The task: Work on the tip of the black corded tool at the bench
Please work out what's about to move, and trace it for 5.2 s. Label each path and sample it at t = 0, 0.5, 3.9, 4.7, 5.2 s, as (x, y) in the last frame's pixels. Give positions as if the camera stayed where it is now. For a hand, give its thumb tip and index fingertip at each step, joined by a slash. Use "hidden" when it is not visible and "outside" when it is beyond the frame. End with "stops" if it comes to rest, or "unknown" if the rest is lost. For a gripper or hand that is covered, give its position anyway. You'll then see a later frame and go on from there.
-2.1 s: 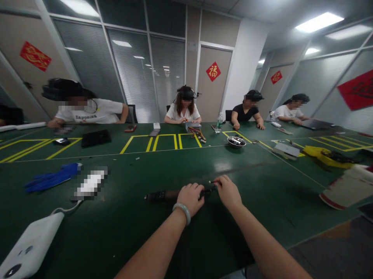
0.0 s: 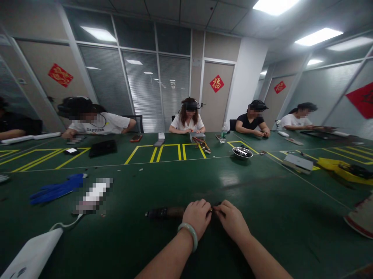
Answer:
black corded electric screwdriver: (178, 212) (177, 213) (254, 198) (183, 216) (182, 216)
left hand: (210, 212)/(209, 211) (208, 215)/(210, 211) (213, 247)/(213, 214) (208, 224)/(207, 206) (211, 223)/(213, 207)
right hand: (218, 210)/(213, 209) (218, 211)/(212, 210) (270, 199)/(267, 197) (225, 224)/(223, 208) (238, 232)/(237, 228)

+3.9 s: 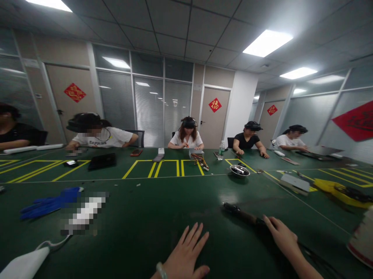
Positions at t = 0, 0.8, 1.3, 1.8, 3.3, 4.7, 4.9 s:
black corded electric screwdriver: (252, 219) (179, 237) (178, 236) (170, 240) stops
left hand: (209, 272)/(210, 234) (204, 246)/(203, 226) (208, 246)/(210, 226) (197, 256)/(201, 237) (206, 250)/(206, 245) (205, 250)/(204, 243) (206, 253)/(206, 243)
right hand: (267, 220)/(265, 218) (222, 247)/(220, 228) (235, 257)/(234, 253) (224, 266)/(223, 259) (217, 247)/(214, 245) (212, 246)/(209, 247) (213, 247)/(211, 249)

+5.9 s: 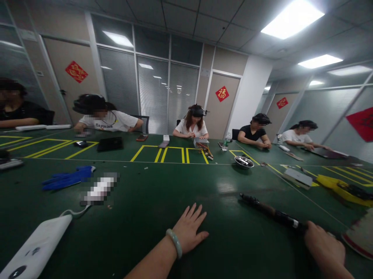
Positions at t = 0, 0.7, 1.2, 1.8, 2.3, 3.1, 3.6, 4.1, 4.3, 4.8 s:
black corded electric screwdriver: (246, 211) (269, 210) (269, 210) (260, 209) (185, 210) (179, 213) stops
left hand: (208, 235)/(208, 213) (201, 233)/(209, 216) (207, 230)/(208, 213) (207, 228)/(207, 208) (203, 224)/(203, 199) (202, 226)/(204, 211) (208, 230)/(209, 219) (208, 225)/(208, 222) stops

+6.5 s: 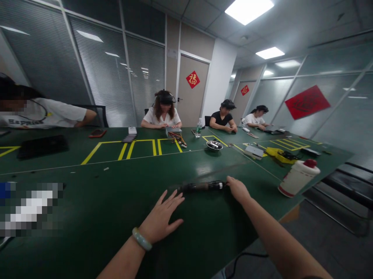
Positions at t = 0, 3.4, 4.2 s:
black corded electric screwdriver: (201, 187) (220, 184) (145, 213)
left hand: (182, 221)/(186, 198) (180, 218)/(178, 194) (177, 214)/(177, 197)
right hand: (229, 184)/(228, 184) (230, 188)/(231, 185) (195, 217)/(196, 212)

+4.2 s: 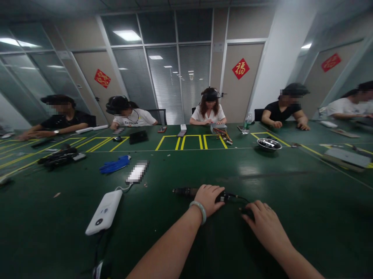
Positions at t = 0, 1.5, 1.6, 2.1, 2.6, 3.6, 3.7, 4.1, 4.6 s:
left hand: (226, 204)/(225, 189) (229, 203)/(226, 200) (229, 203)/(226, 200) (230, 203)/(226, 201) (226, 203)/(228, 199) (227, 202)/(228, 200) (227, 202)/(228, 200) (226, 201)/(228, 200) (227, 203)/(234, 191)
right hand: (244, 213)/(246, 209) (237, 200)/(233, 199) (235, 201)/(232, 201) (235, 202)/(232, 200) (235, 201)/(232, 199) (234, 203)/(231, 201) (234, 203)/(231, 201) (233, 200)/(229, 199) (235, 198)/(230, 196)

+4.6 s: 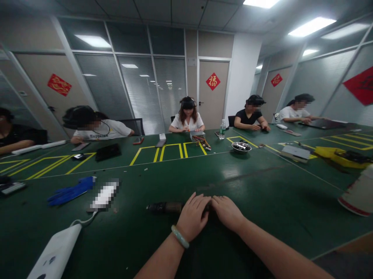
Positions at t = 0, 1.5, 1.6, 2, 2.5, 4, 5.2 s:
black corded electric screwdriver: (177, 208) (266, 189) (266, 189) (266, 189) (258, 190) (185, 199) (184, 203)
right hand: (215, 206)/(211, 204) (187, 224)/(179, 215) (189, 225)/(182, 214) (258, 187)/(259, 180) (269, 188)/(268, 192) (230, 223)/(228, 224) (222, 202)/(219, 202)

